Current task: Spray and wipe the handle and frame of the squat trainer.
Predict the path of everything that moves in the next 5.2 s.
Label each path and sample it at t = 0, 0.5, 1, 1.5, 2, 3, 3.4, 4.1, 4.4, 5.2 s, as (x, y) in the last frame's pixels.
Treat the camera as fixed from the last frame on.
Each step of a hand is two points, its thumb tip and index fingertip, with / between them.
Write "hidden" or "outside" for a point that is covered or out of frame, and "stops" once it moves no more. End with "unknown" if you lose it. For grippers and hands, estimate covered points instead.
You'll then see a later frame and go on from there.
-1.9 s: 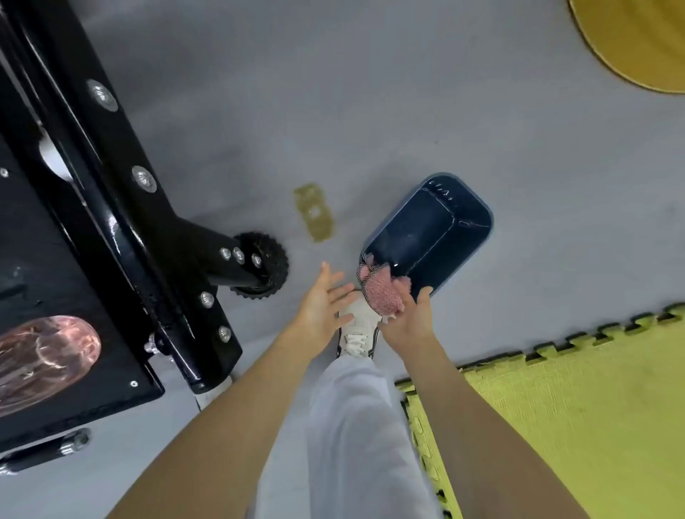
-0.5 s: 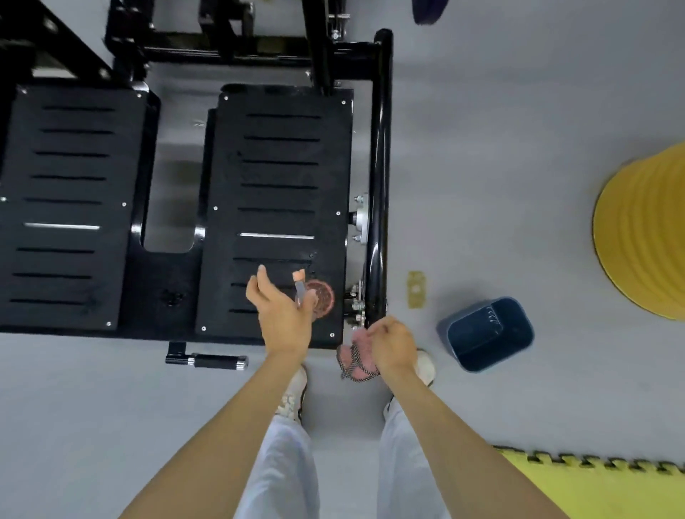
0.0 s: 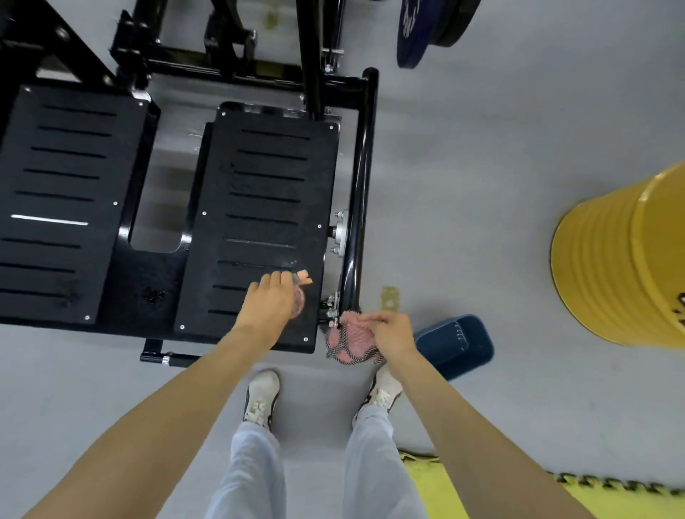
pink cleaning cloth: (351, 339) (363, 270) hidden hidden hidden hidden hidden hidden hidden hidden
pink spray bottle: (296, 296) (286, 125) hidden hidden hidden hidden hidden hidden hidden hidden
left hand: (281, 294)/(284, 275) (171, 77)/outside unknown
right hand: (374, 327)/(359, 323) (363, 214)/(351, 207) unknown

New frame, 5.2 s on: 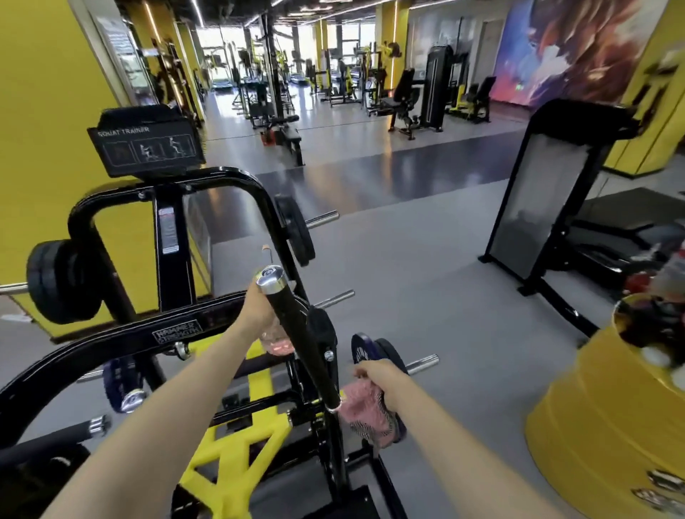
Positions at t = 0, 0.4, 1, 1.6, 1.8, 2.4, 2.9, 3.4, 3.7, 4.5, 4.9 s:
pink cleaning cloth: (367, 412) (365, 410) (354, 403) (351, 441) (343, 457) (311, 455) (264, 442) (239, 284) (296, 274) (294, 267) (263, 308)
pink spray bottle: (275, 324) (310, 301) (311, 298) (327, 341) stops
left hand: (283, 290)/(284, 292) (333, 281)/(308, 262) (333, 289)/(305, 257) (324, 445)/(320, 430) (346, 461)/(342, 447) (304, 448)/(284, 444) (272, 421)/(253, 408) (228, 267)/(238, 248) (270, 283)/(285, 275) (271, 275)/(279, 274) (257, 272)/(257, 281)
right hand: (352, 376)/(355, 379) (354, 374)/(350, 378) (351, 367)/(341, 374) (335, 398)/(354, 407) (324, 404)/(338, 427) (323, 443)/(322, 444) (276, 392)/(265, 404) (266, 317)/(287, 290) (277, 306)/(280, 298) stops

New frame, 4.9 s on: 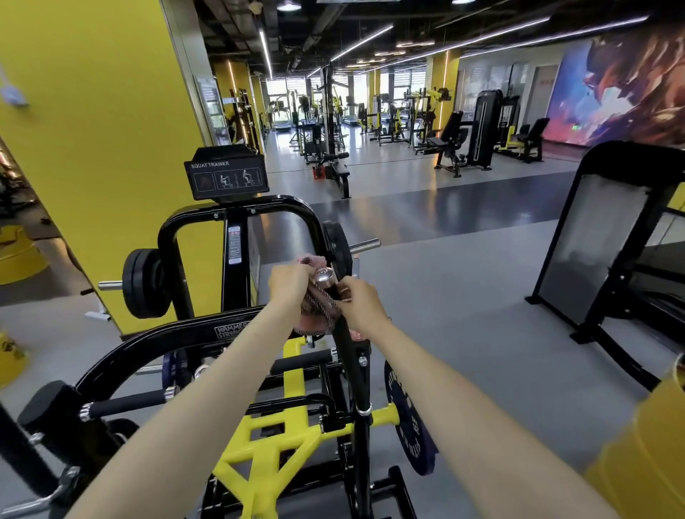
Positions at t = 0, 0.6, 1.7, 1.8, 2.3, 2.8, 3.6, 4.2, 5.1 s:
pink cleaning cloth: (316, 300) (337, 263) (336, 315) (335, 323) (346, 377) (356, 419) (354, 411) (325, 323) (334, 334)
left hand: (313, 272)/(313, 277) (336, 261)/(346, 268) (309, 304)/(314, 287) (309, 313)/(315, 295) (330, 363)/(337, 356) (343, 395)/(350, 396) (338, 394)/(352, 388) (311, 307)/(320, 300) (334, 349)/(347, 335)
right hand: (327, 304)/(330, 296) (326, 305)/(331, 296) (312, 271)/(324, 282) (311, 270)/(318, 282) (315, 270)/(310, 273) (319, 270)/(317, 271) (316, 270)/(312, 274) (311, 269)/(305, 272) (314, 265)/(320, 284)

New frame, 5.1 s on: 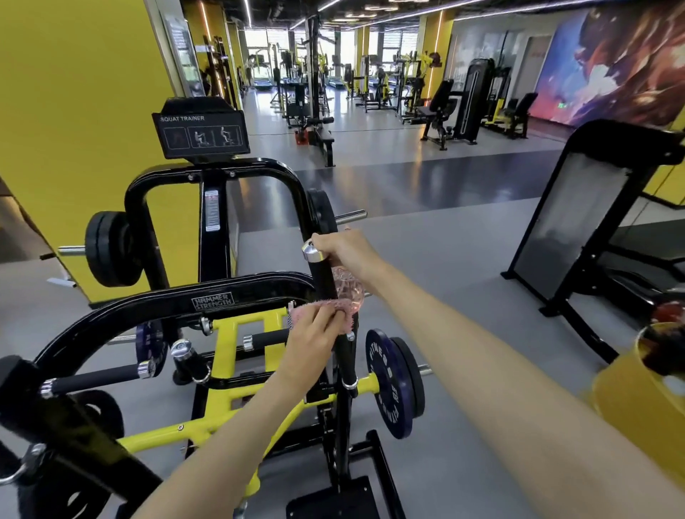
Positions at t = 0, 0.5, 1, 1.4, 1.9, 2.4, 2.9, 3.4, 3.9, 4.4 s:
pink cleaning cloth: (324, 310) (331, 360) (334, 400) (330, 388) (301, 344) (336, 277) (363, 260) (335, 270) (346, 323) (356, 364)
left hand: (324, 326)/(338, 311) (323, 403)/(343, 367) (345, 425)/(355, 391) (347, 397)/(351, 391) (333, 347)/(345, 334) (312, 279)/(322, 266) (349, 258)/(368, 230) (319, 219)/(331, 238) (316, 231)/(334, 234) (313, 237)/(331, 241)
right hand: (305, 236)/(310, 256) (306, 233)/(297, 241) (317, 238)/(309, 238) (316, 242)/(310, 241) (314, 237)/(304, 242) (328, 232)/(312, 253) (354, 231)/(343, 243) (327, 240)/(327, 248) (348, 298)/(339, 295) (361, 345)/(348, 346)

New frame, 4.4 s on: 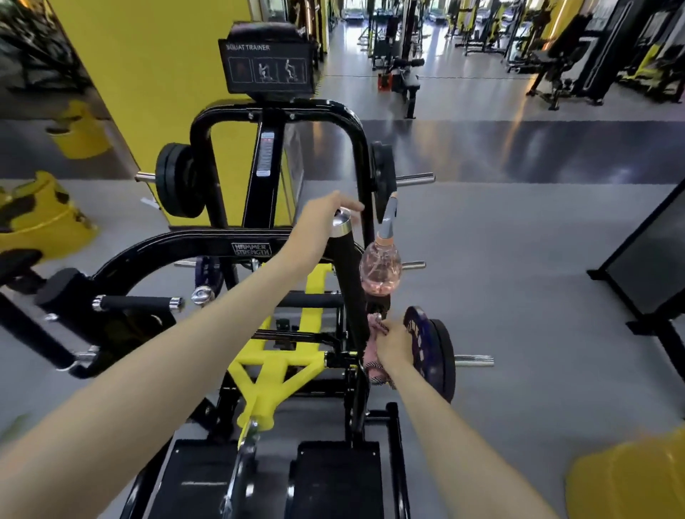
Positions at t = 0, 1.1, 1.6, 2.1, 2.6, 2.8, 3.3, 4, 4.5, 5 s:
pink cleaning cloth: (375, 351) (370, 372) (368, 324) (372, 233) (307, 187) (310, 229) (329, 289) (339, 369) (335, 349) (319, 280)
left hand: (341, 203)/(363, 212) (333, 195)/(365, 207) (338, 193)/(369, 214) (340, 177)/(350, 212) (315, 188)/(321, 188) (311, 227)/(326, 221) (322, 286)/(339, 291) (351, 353)/(352, 360) (350, 334)/(355, 337) (331, 265)/(345, 262)
right hand: (384, 333)/(371, 329) (382, 353)/(378, 353) (378, 296)/(369, 288) (362, 208)/(363, 204) (354, 136)/(337, 174) (341, 166)/(347, 168) (329, 178)/(324, 211) (341, 185)/(331, 211) (335, 189)/(326, 215) (337, 189)/(327, 208)

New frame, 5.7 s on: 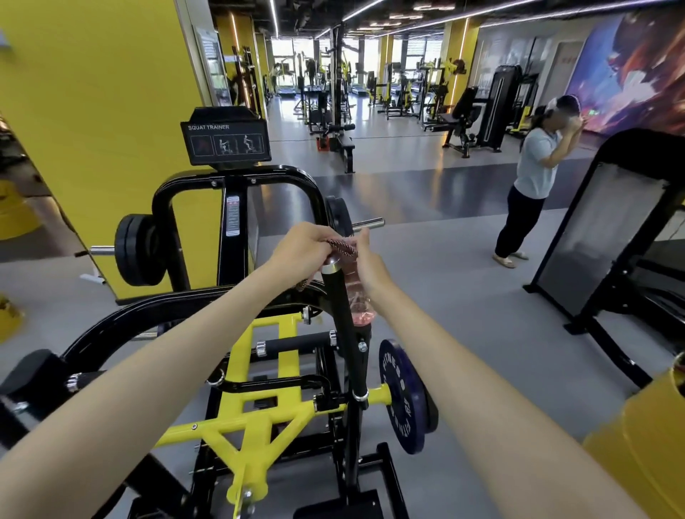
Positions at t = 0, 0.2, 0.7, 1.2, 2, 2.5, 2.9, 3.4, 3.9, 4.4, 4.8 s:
pink cleaning cloth: (341, 248) (347, 256) (329, 303) (336, 388) (366, 377) (367, 391) (367, 401) (368, 413) (365, 394) (370, 403) (365, 406)
left hand: (323, 247)/(347, 250) (321, 257)/(351, 249) (304, 316)/(327, 309) (332, 371)/(344, 366) (364, 373)/(363, 391) unknown
right hand: (360, 218)/(341, 244) (371, 240)/(336, 258) (347, 248)/(327, 281) (371, 323)/(364, 338) (379, 399)/(370, 392) (374, 406)/(367, 401) (374, 405)/(370, 400) (376, 405)/(367, 400) (375, 399)/(369, 394) (386, 401)/(380, 400) (379, 401)/(376, 401)

